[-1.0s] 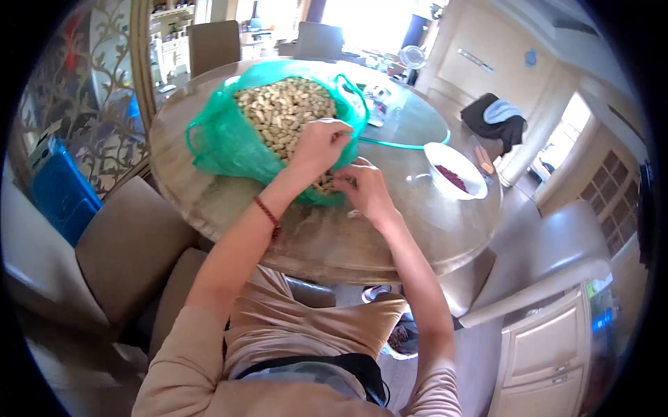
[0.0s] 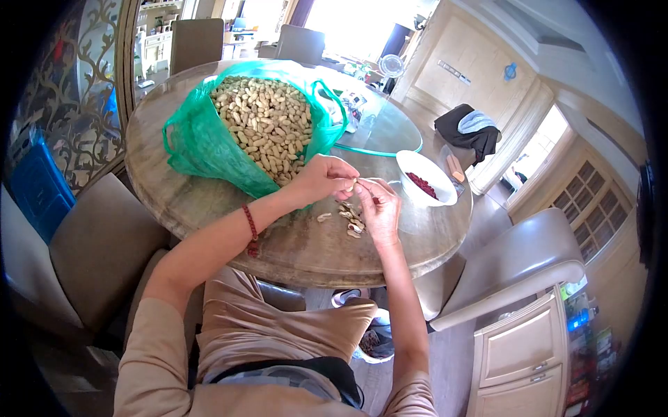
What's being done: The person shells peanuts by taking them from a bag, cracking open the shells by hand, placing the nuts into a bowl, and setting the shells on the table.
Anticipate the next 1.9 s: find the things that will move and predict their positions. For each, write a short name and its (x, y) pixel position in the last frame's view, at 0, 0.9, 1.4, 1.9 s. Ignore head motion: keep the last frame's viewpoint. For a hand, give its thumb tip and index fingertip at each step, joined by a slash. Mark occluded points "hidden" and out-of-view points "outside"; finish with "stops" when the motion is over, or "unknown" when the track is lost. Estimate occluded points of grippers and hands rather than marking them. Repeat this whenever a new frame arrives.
right hand: (358, 187)/(359, 182) (344, 197)/(349, 179) (363, 182)/(357, 180) (357, 185)/(351, 185)

